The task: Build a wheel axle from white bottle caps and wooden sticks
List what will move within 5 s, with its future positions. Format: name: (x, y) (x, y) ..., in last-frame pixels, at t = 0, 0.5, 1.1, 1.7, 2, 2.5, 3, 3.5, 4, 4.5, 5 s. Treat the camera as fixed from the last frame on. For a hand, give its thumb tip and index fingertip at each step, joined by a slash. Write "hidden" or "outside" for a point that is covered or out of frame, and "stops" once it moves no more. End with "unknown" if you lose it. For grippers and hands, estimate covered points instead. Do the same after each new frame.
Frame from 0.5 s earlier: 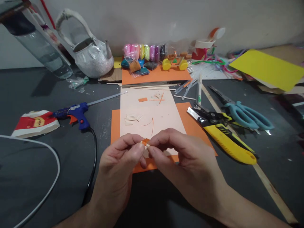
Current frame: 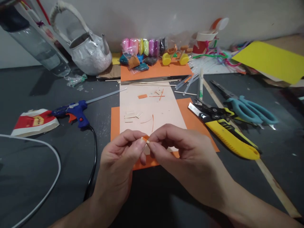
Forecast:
short wooden axle stick: (147, 142) (149, 143) (149, 143) (149, 143) (149, 143) (151, 145) (150, 144) (151, 144) (150, 144) (156, 137) (169, 152)
small orange paper sleeve: (145, 137) (144, 136) (146, 139) (145, 140) (146, 141) (147, 143) (147, 143) (147, 143) (146, 143) (151, 136) (162, 152)
left hand: (145, 137)/(147, 139) (145, 135)/(145, 138) (147, 138)/(146, 143) (147, 138)/(144, 145) (146, 139)/(145, 141) (147, 141)/(146, 142) (144, 140)/(141, 137) (149, 144)/(148, 140) (148, 141)/(149, 141) (130, 125)/(129, 126) (164, 175)/(155, 157)
right hand: (152, 143)/(150, 154) (146, 147)/(148, 150) (151, 145)/(152, 158) (152, 144)/(150, 150) (151, 143)/(149, 149) (152, 145)/(152, 149) (152, 145)/(152, 151) (154, 145)/(154, 151) (150, 144)/(150, 151) (156, 136)/(158, 145) (172, 155)/(168, 162)

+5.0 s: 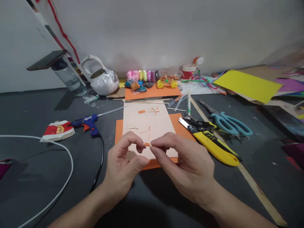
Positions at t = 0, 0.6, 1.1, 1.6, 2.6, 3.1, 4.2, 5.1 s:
short wooden axle stick: (151, 145) (149, 147) (145, 149) stops
small orange paper sleeve: (147, 144) (145, 146) (142, 147) (143, 146) (141, 146) stops
left hand: (145, 153)/(143, 149) (137, 147)/(144, 150) (141, 149)/(144, 151) (136, 146)/(141, 149) stops
right hand: (152, 147)/(150, 150) (150, 147)/(148, 152) (147, 149)/(145, 155) (148, 146)/(145, 152) (147, 147)/(143, 152) (147, 147)/(143, 153) stops

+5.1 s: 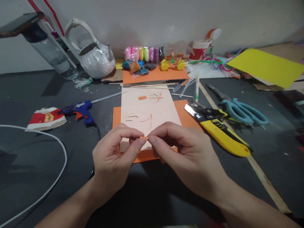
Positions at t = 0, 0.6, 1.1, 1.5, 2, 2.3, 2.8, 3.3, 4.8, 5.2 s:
small orange paper sleeve: (143, 138) (144, 138) (145, 137) (142, 140) (143, 138) (141, 139) (127, 125) (147, 145) (150, 139) hidden
left hand: (140, 137)/(143, 140) (142, 139)/(144, 137) (142, 140)/(147, 132) (140, 138)/(146, 139) (146, 141)/(144, 125) (144, 140)/(144, 136) (127, 123)/(129, 121) (147, 139)/(143, 128) (146, 133)/(149, 138) (148, 135)/(151, 140)
right hand: (151, 136)/(149, 147) (151, 135)/(151, 149) (152, 134)/(153, 150) (147, 139)/(145, 147) (148, 137)/(149, 149) (148, 139)/(145, 146) (149, 136)/(148, 141) (149, 142)/(144, 131) (152, 138)/(146, 138) (152, 140)/(143, 140)

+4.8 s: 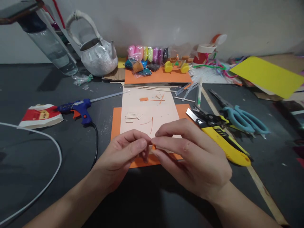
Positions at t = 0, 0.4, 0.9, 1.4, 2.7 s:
blue hot glue gun: (80, 109) (80, 109) (80, 109) (78, 107) (156, 58)
short wooden axle stick: (150, 148) hidden hidden hidden (114, 137)
left hand: (150, 141)/(152, 144) (153, 143)/(154, 148) (123, 129)/(130, 133) (71, 142)/(72, 137) (116, 132)/(112, 137)
right hand: (156, 146)/(150, 146) (155, 148)/(146, 148) (138, 114)/(135, 110) (62, 98)/(82, 108) (150, 81)/(155, 83)

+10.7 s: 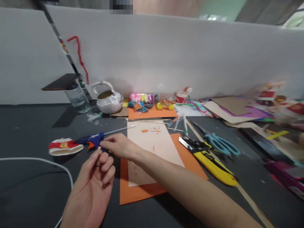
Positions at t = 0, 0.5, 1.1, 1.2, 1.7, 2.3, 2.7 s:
short wooden axle stick: (140, 154) (152, 156) (163, 160) (165, 162) (169, 164) stops
small orange paper sleeve: hidden (152, 175) (164, 171) (167, 170) (175, 164) stops
left hand: (104, 152)/(104, 152) (150, 156)/(157, 153) (161, 157)/(166, 156) (162, 159)/(164, 161) (166, 164)/(165, 164) stops
right hand: (102, 141)/(105, 145) (157, 176)/(151, 171) (162, 171)/(161, 175) (168, 168)/(167, 170) (176, 165)/(175, 164) stops

